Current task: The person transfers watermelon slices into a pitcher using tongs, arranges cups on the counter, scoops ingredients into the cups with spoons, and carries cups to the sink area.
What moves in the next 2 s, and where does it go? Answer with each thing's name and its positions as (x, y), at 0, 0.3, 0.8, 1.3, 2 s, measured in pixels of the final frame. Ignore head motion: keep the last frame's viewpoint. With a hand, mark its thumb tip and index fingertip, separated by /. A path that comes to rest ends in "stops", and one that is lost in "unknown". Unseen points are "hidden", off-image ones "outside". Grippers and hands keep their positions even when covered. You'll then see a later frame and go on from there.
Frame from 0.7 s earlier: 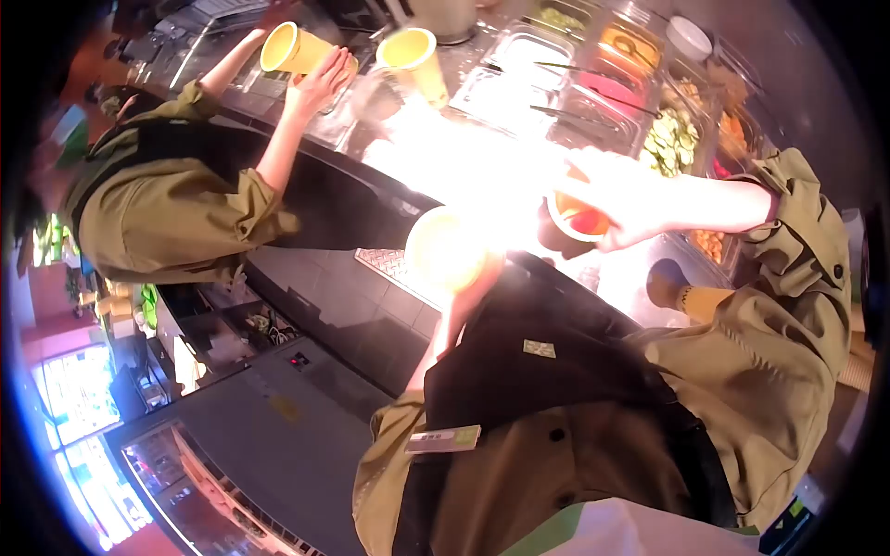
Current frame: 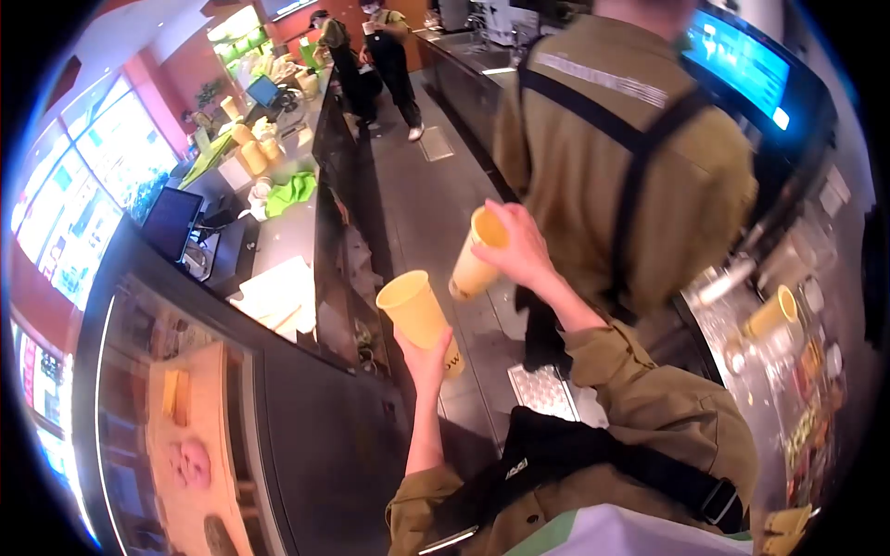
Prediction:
yellow paper cup: (420, 322) (365, 193) (370, 102) (412, 52) (449, 35)
yellow paper cup: (477, 254) (390, 127) (406, 83) (449, 45) (460, 35)
left hand: (446, 329)/(401, 314) (379, 191)/(350, 192) (375, 101)/(364, 100) (416, 51)/(410, 51) (452, 38)/(446, 36)
right hand: (475, 249)/(487, 202) (382, 126)/(400, 100) (403, 75)/(415, 66) (446, 41)/(455, 34) (457, 37)/(464, 29)

